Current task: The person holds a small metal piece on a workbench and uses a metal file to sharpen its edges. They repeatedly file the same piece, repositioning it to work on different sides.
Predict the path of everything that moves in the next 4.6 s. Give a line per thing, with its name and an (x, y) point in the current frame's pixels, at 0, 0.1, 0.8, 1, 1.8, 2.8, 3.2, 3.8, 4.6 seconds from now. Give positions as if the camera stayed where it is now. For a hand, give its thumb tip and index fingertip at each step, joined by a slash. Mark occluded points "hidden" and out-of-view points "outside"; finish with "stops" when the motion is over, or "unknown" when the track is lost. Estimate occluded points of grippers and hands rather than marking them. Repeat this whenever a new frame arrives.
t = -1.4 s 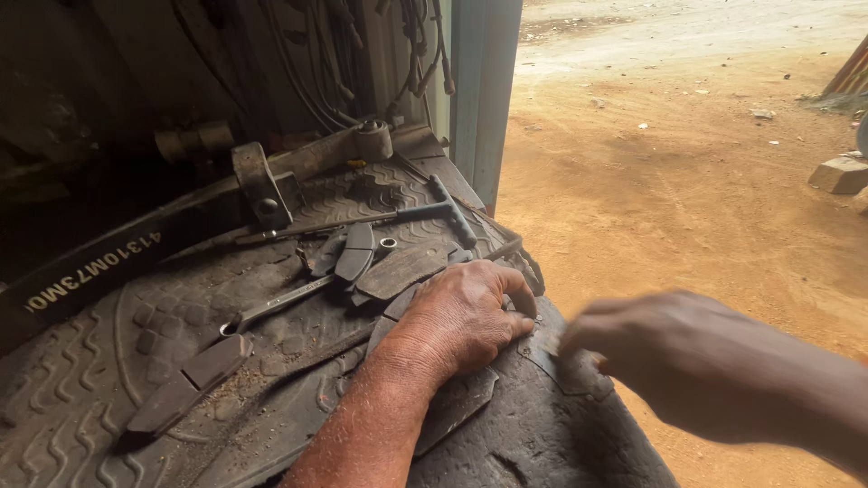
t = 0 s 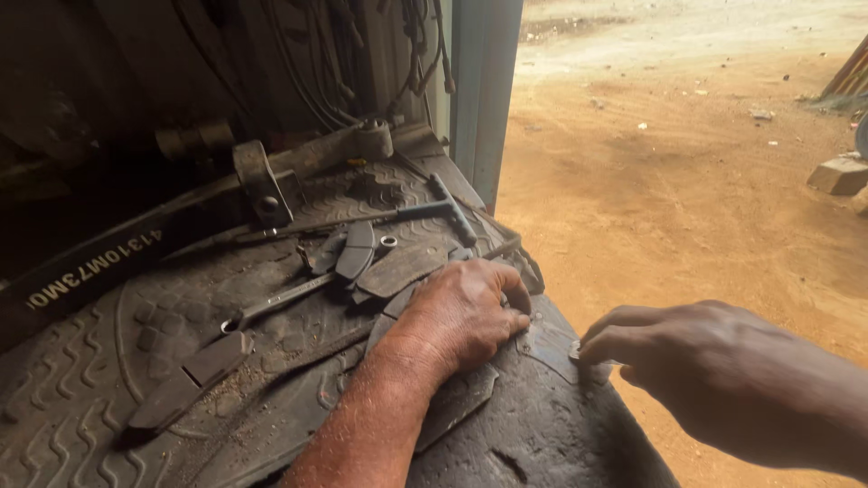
thin metal brake pad shim: (549, 348) (552, 350) (549, 347) (551, 353) (566, 368) (558, 372) (547, 366) (540, 358) (552, 359)
small folded piece of sandpaper: (585, 361) (589, 369) (559, 363) (569, 364) (610, 382) (586, 399) (567, 385) (541, 374) (560, 379)
left hand: (525, 326)/(521, 320) (525, 328)/(521, 322) (531, 326)/(511, 315) (536, 328)/(511, 315) (534, 359)/(531, 342) (530, 354)/(530, 339) stops
right hand: (604, 367)/(579, 370) (608, 373)/(580, 371) (588, 368)/(556, 362) (622, 383)/(588, 377) (656, 411)/(613, 392) (640, 418)/(580, 399) (631, 406)/(584, 390) (601, 396)/(563, 384) (597, 400)/(556, 383)

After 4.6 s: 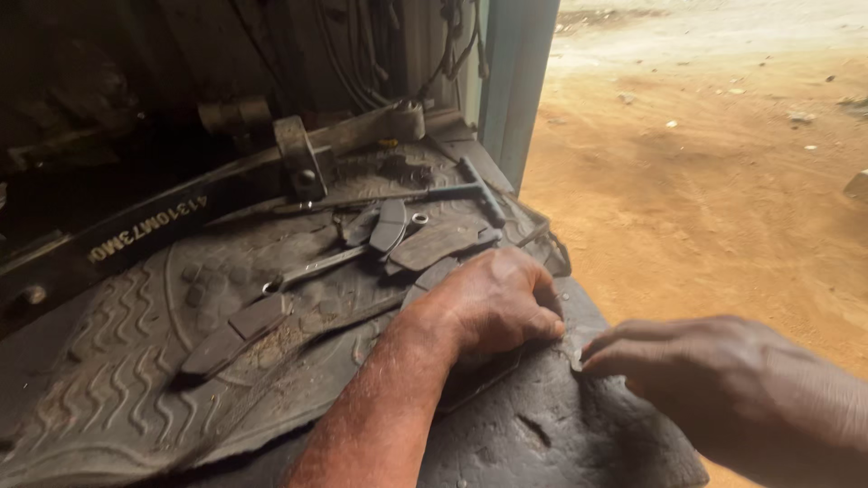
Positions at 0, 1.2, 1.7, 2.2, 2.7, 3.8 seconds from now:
thin metal brake pad shim: (570, 342) (558, 341) (597, 327) (530, 292) (541, 292) (533, 278)
small folded piece of sandpaper: (576, 362) (561, 355) (643, 309) (592, 290) (582, 284) (593, 289)
left hand: (546, 337)/(543, 319) (542, 334)/(554, 324) (534, 319)/(555, 304) (515, 229)/(533, 262) (530, 290)/(536, 251) (529, 271)/(544, 267)
right hand: (613, 382)/(572, 366) (598, 363)/(561, 347) (645, 336)/(624, 313) (582, 287)/(570, 281) (566, 303)/(567, 293) (561, 307)/(560, 281)

